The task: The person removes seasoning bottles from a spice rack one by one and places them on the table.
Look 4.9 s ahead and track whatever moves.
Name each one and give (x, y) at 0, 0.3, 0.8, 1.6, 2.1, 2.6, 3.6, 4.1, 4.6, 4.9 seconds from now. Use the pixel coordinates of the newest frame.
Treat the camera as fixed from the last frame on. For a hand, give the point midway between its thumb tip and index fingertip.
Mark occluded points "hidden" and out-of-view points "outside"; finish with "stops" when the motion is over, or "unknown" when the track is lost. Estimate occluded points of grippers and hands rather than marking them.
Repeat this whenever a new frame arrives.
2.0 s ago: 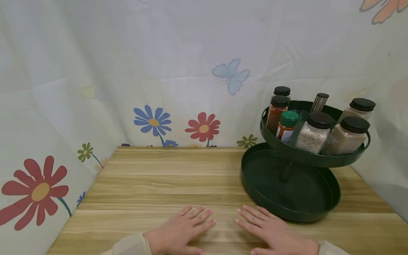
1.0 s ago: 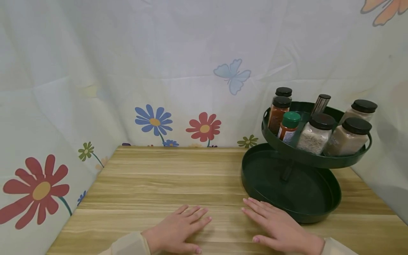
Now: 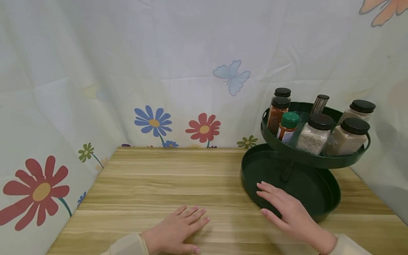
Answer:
right hand: (259, 199) (270, 191) (284, 181) (317, 167) (340, 162) (357, 155) (367, 145) (369, 142) (370, 139) (367, 139)

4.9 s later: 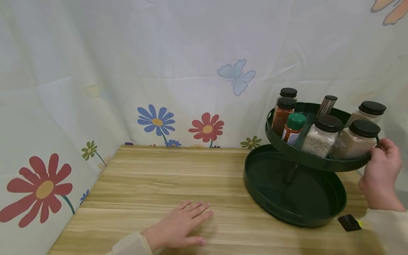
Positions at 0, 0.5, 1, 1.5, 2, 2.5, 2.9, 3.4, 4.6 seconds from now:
left hand: (213, 222) (217, 218) (220, 208) (224, 201) (230, 196) (235, 190) (241, 185) (246, 180) (262, 161)

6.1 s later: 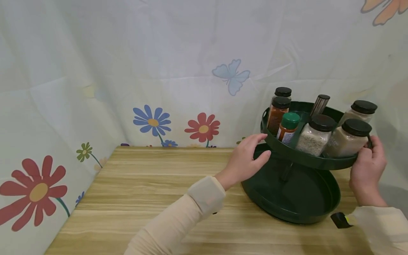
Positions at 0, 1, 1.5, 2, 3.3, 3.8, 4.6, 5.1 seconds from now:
small red spice bottle with green cap: (288, 128) (288, 128) (288, 128) (288, 129) (288, 123) (286, 120) (272, 134) (260, 143)
left hand: (269, 143) (279, 132) (282, 130) (285, 130) (291, 125) (289, 123) (276, 135) (266, 143)

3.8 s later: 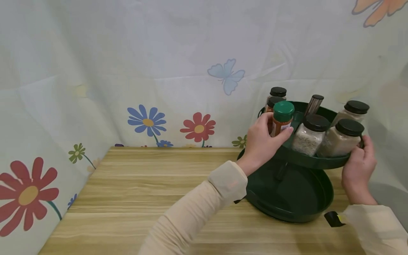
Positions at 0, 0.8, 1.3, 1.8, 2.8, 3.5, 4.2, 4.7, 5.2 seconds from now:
small red spice bottle with green cap: (281, 120) (268, 134) (256, 143) (238, 151) (211, 164) (191, 171) (180, 175) (175, 176) (171, 176)
left hand: (285, 123) (272, 135) (261, 143) (244, 150) (218, 162) (198, 170) (187, 173) (182, 174) (179, 174)

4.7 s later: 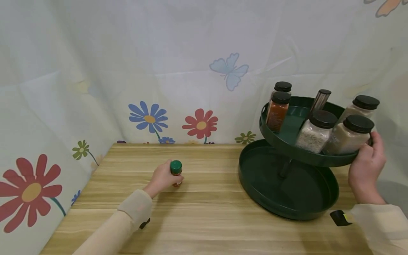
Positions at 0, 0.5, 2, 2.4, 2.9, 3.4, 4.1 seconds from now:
small red spice bottle with green cap: (177, 174) (173, 174) (166, 173) stops
left hand: (184, 171) (181, 172) (173, 171) (173, 171) (172, 170) (170, 170) (168, 171)

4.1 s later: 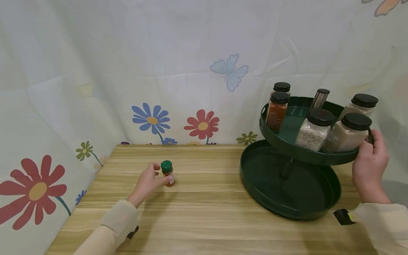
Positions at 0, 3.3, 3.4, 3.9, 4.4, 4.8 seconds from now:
left hand: (170, 171) (193, 168) (194, 169) (201, 169) (208, 169) (213, 169)

